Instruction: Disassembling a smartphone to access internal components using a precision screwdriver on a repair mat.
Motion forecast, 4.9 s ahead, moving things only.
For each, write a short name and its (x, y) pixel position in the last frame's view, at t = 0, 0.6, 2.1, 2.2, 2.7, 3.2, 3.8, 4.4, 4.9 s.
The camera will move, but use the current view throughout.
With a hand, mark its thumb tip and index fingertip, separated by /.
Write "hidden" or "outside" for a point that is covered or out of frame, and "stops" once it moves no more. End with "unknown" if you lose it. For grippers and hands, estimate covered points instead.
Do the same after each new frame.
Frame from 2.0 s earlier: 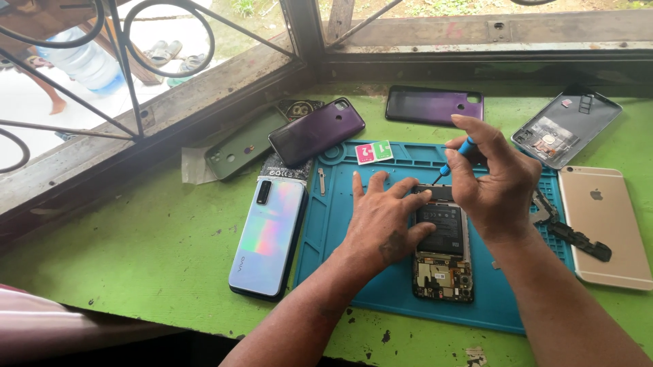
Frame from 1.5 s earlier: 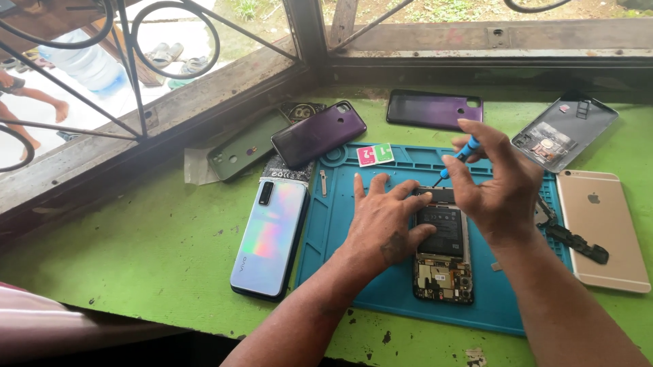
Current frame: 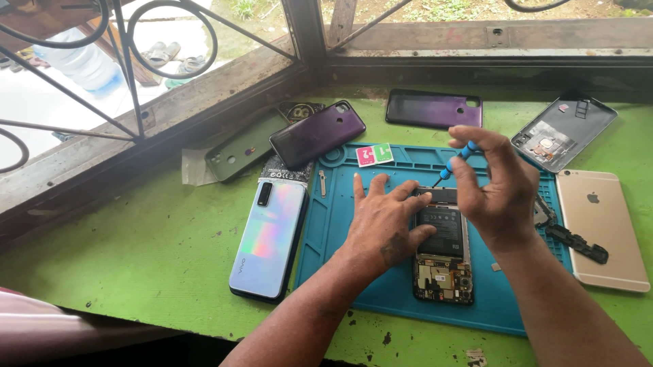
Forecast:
right hand: (458, 159)/(459, 133) (466, 155)/(470, 125) (461, 153)/(465, 134) (468, 152)/(482, 114) (448, 157)/(462, 128) (464, 148)/(467, 122) (460, 156)/(458, 127) (464, 150)/(476, 115) (469, 151)/(469, 124)

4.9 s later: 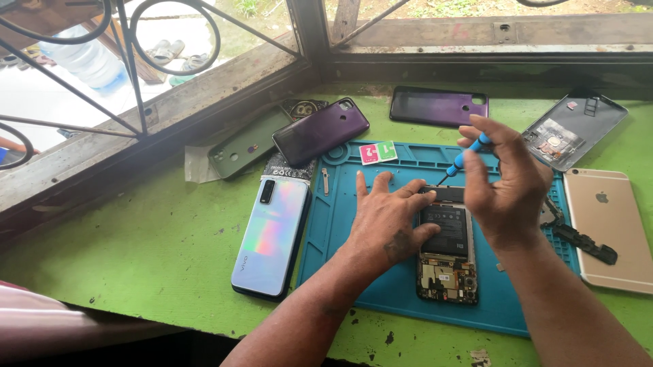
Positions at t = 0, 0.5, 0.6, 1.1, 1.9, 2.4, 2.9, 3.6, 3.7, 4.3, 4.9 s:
right hand: (475, 148)/(475, 120) (469, 147)/(472, 130) (478, 146)/(485, 115) (472, 153)/(478, 116) (475, 147)/(483, 112) (473, 151)/(479, 120) (467, 152)/(477, 118) (477, 147)/(493, 108) stops

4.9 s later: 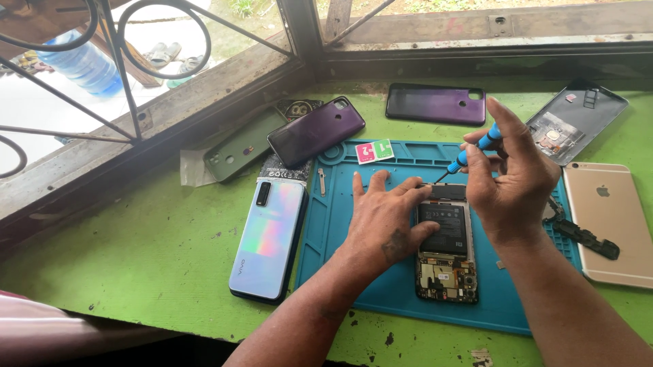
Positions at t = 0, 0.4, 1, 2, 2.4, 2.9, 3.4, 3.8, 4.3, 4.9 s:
right hand: (475, 141)/(491, 102) (476, 142)/(489, 103) (461, 148)/(472, 114) (459, 149)/(459, 121) (449, 154)/(458, 121) (458, 148)/(467, 123) (464, 149)/(473, 110) (466, 146)/(467, 126) (463, 147)/(467, 123) (462, 149)/(475, 107)

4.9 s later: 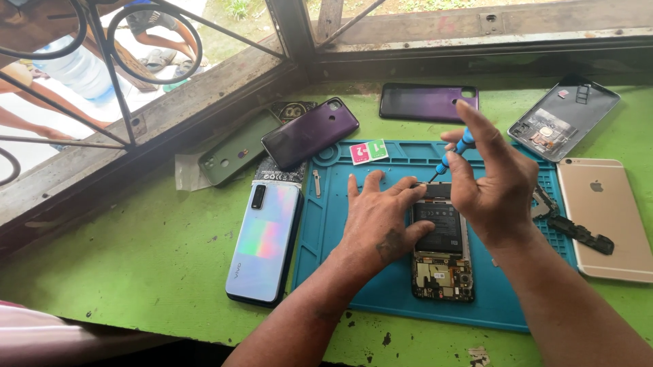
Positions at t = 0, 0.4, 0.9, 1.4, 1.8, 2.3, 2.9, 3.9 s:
right hand: (454, 148)/(465, 107) (444, 153)/(446, 130) (442, 150)/(443, 130) (449, 149)/(443, 133) (443, 151)/(445, 130) (446, 149)/(442, 119) (455, 149)/(453, 115) (448, 149)/(450, 127)

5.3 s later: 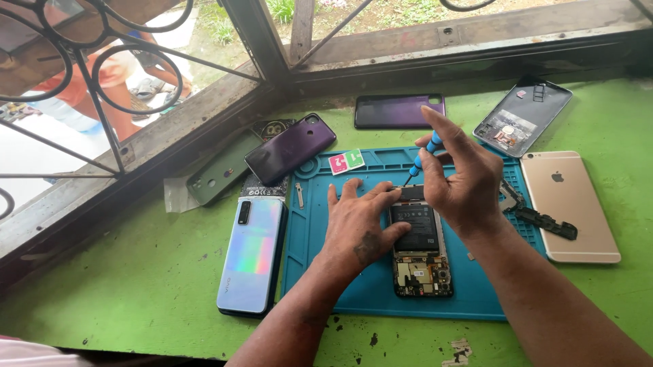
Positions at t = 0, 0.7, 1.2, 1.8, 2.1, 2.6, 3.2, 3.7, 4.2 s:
blue precision screwdriver: (421, 160) (438, 150) (438, 156) (438, 155) (453, 153) (462, 156) (466, 156) (472, 172) (455, 205)
left hand: (407, 227)/(399, 191) (402, 210)/(389, 185) (400, 203)/(391, 197) (394, 201)/(391, 199) (366, 192)/(364, 196) (324, 196)/(334, 195) (318, 196)/(331, 188) (364, 195)/(358, 182) (398, 205)/(395, 180)
right hand: (427, 148)/(425, 110) (453, 133)/(476, 90) (454, 138)/(474, 95) (452, 138)/(473, 96) (466, 134)/(490, 90) (468, 132)/(490, 89) (472, 131)/(492, 88) (467, 137)/(465, 105) (447, 175)/(427, 154)

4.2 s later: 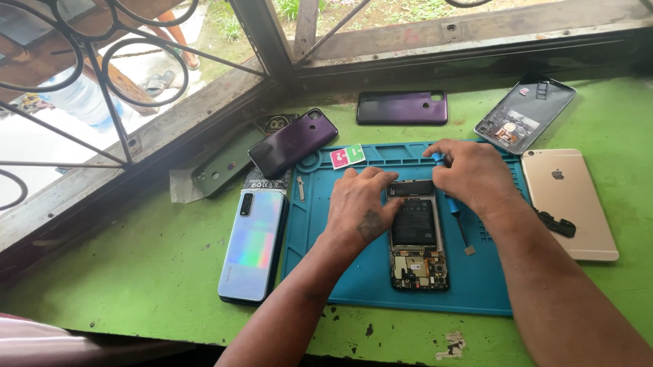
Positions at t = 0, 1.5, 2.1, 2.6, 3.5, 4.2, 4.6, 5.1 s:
right hand: (446, 172)/(428, 150) (443, 157)/(431, 131) (428, 169)/(414, 156) (434, 154)/(428, 140) (403, 185)/(398, 179) (516, 121)/(497, 131) (502, 135)/(487, 141) (483, 146)/(480, 163)

